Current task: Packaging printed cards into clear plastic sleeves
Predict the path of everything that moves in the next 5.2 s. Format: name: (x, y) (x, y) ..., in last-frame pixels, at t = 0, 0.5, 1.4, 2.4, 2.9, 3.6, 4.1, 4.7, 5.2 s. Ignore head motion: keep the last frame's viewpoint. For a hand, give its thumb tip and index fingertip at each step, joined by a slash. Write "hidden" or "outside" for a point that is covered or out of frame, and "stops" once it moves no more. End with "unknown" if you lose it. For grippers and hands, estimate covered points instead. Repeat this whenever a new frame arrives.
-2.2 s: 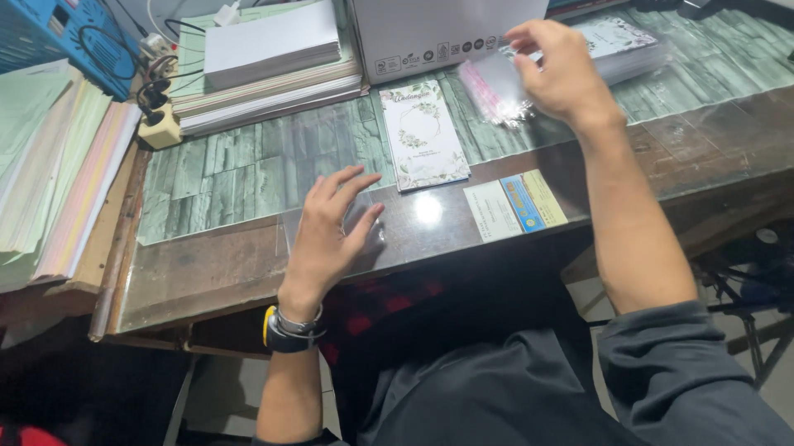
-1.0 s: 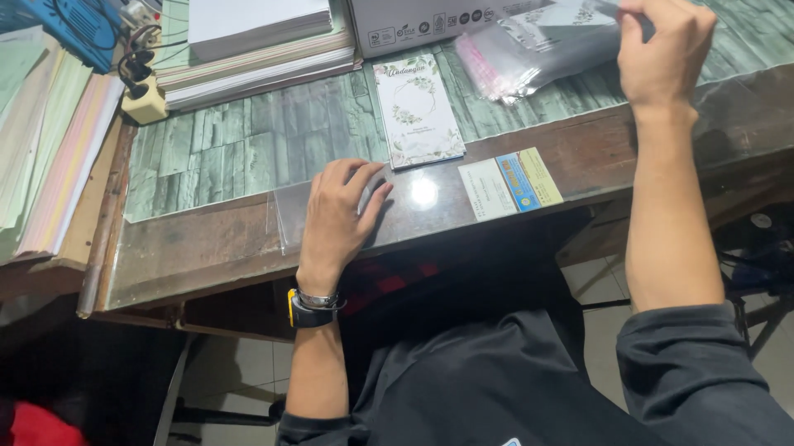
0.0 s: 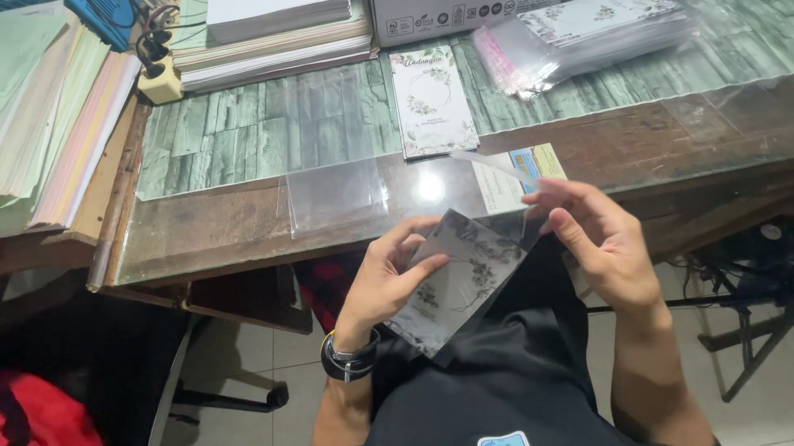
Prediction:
floral invitation card: (457, 282) (444, 299) (469, 294) (647, 99) (470, 76) (432, 100) stops
clear plastic sleeve: (469, 263) (462, 287) (476, 291) (468, 280) (417, 295) (352, 226) (322, 152) (328, 150) (332, 140)
left hand: (446, 259)/(446, 226) (456, 287)/(460, 246) (455, 294)/(463, 258) (436, 280)/(432, 206) (397, 264)/(397, 205) (314, 190)/(265, 133) (292, 119)/(275, 85) (312, 144)/(292, 122) (332, 176)/(313, 147)
right hand: (556, 212)/(543, 180) (547, 237)/(516, 265) (519, 269)/(515, 275) (688, 49)/(709, 49) (484, 46)/(480, 27) (434, 91)/(434, 78) (435, 87)/(436, 81) (437, 90)/(436, 82) (476, 37)/(473, 29)

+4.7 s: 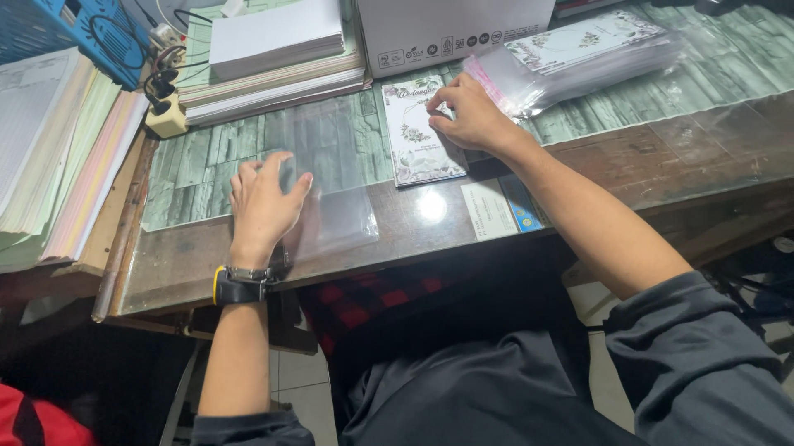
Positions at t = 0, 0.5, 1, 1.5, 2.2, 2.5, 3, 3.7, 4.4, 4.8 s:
left hand: (308, 177)/(289, 156) (326, 208)/(309, 180) (318, 222)/(304, 189) (379, 247)/(381, 205) (372, 235)/(367, 217) (376, 245)/(374, 215) (335, 213)/(308, 172) (269, 143)/(273, 130) (286, 151)/(291, 139) (288, 152)/(289, 140)
right hand: (428, 121)/(428, 113) (462, 72)/(460, 65) (624, 77)/(590, 44) (619, 79)/(596, 57) stops

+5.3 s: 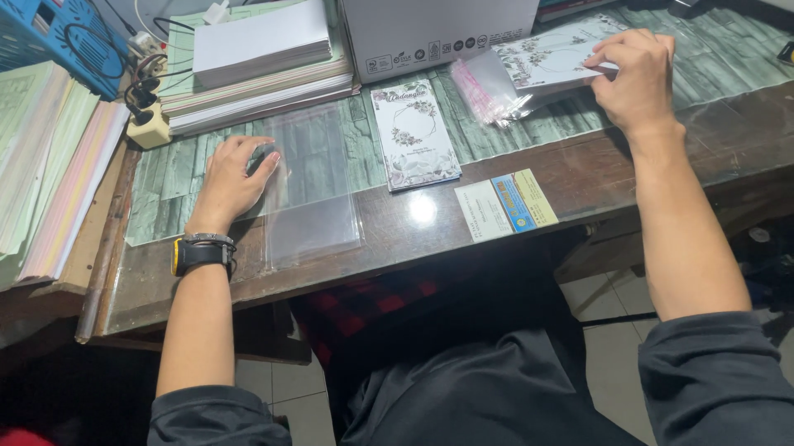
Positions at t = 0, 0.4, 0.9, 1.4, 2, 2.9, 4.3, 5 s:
floral invitation card: (564, 53) (564, 50) (629, 7) (444, 274) (415, 354) (429, 366) (470, 106) (417, 138)
clear plastic sleeve: (550, 59) (546, 58) (627, 3) (431, 243) (433, 332) (448, 350) (378, 318) (350, 323)
left hand: (273, 156)/(275, 145) (270, 153)/(273, 145) (317, 165)/(315, 148) (426, 268)/(417, 218) (431, 316)/(434, 272) (453, 349)/(461, 299) (359, 291)/(362, 259) (338, 292)/(321, 240)
right hand: (598, 76)/(586, 66) (627, 39)/(608, 37) (649, 44)/(651, 8) (431, 341)/(431, 299) (507, 254)/(495, 227) (467, 354)/(463, 353) (477, 80)/(476, 44) (413, 122)/(415, 96)

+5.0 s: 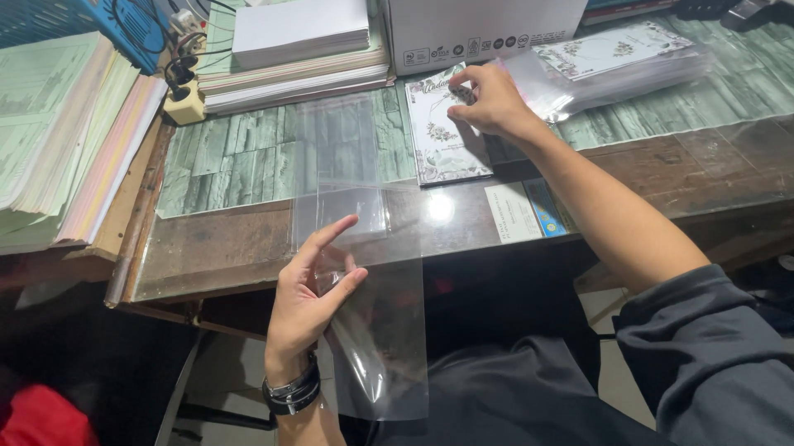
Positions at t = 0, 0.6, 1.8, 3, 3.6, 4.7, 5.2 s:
clear plastic sleeve: (372, 304) (332, 183) (340, 173) stops
left hand: (365, 271)/(353, 218) (331, 163)/(308, 112) (325, 144)/(313, 123) (285, 108)/(275, 128) (271, 109)/(263, 130) (264, 112)/(263, 140) (264, 112)/(263, 142)
right hand: (446, 112)/(450, 86) (450, 103)/(459, 87) (497, 66)/(496, 49) (652, 84)/(627, 54) (646, 86)/(621, 58) (636, 84)/(616, 61) unknown

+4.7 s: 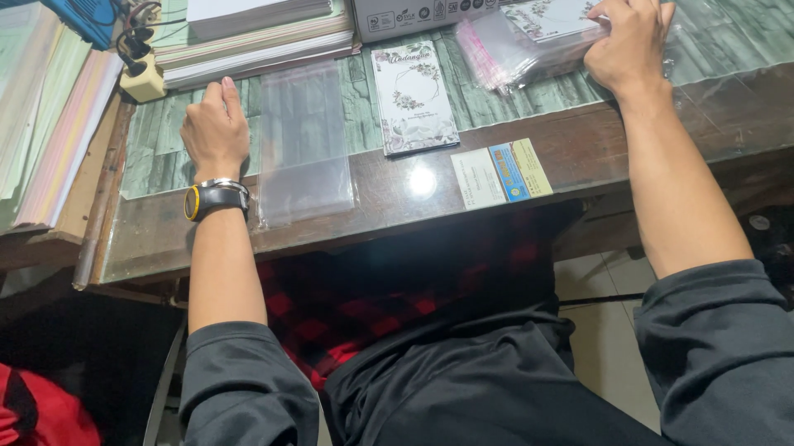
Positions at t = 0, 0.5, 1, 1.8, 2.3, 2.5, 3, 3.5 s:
left hand: (225, 81)/(227, 111) (225, 81)/(227, 114) (223, 76)/(228, 110) (223, 77)/(229, 112) (229, 78)/(232, 112) (251, 84)/(247, 110) (275, 96)/(266, 119) (267, 83)/(259, 105)

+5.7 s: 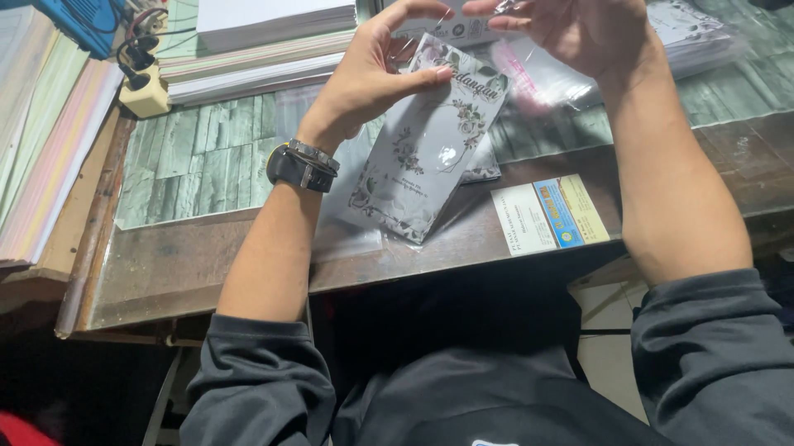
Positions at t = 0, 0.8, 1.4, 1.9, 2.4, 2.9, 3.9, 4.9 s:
floral invitation card: (428, 139) (424, 162) hidden hidden (489, 35) (448, 117) stops
clear plastic sleeve: (437, 121) (434, 147) (447, 88) (423, 77) (312, 53) (316, 165) (328, 170) (327, 172)
floral card in clear sleeve: (676, 25) (676, 25) (676, 25) (676, 25) (676, 25) (676, 25) (676, 25) (584, 3)
left hand: (456, 75)/(452, 22) (463, 98)/(461, 52) (454, 85)/(444, 40) (442, 57)/(427, 6) outside (316, 131)/(307, 107) (322, 119)/(296, 100) (352, 88)/(341, 75)
right hand: outside (479, 100)/(478, 99) unknown

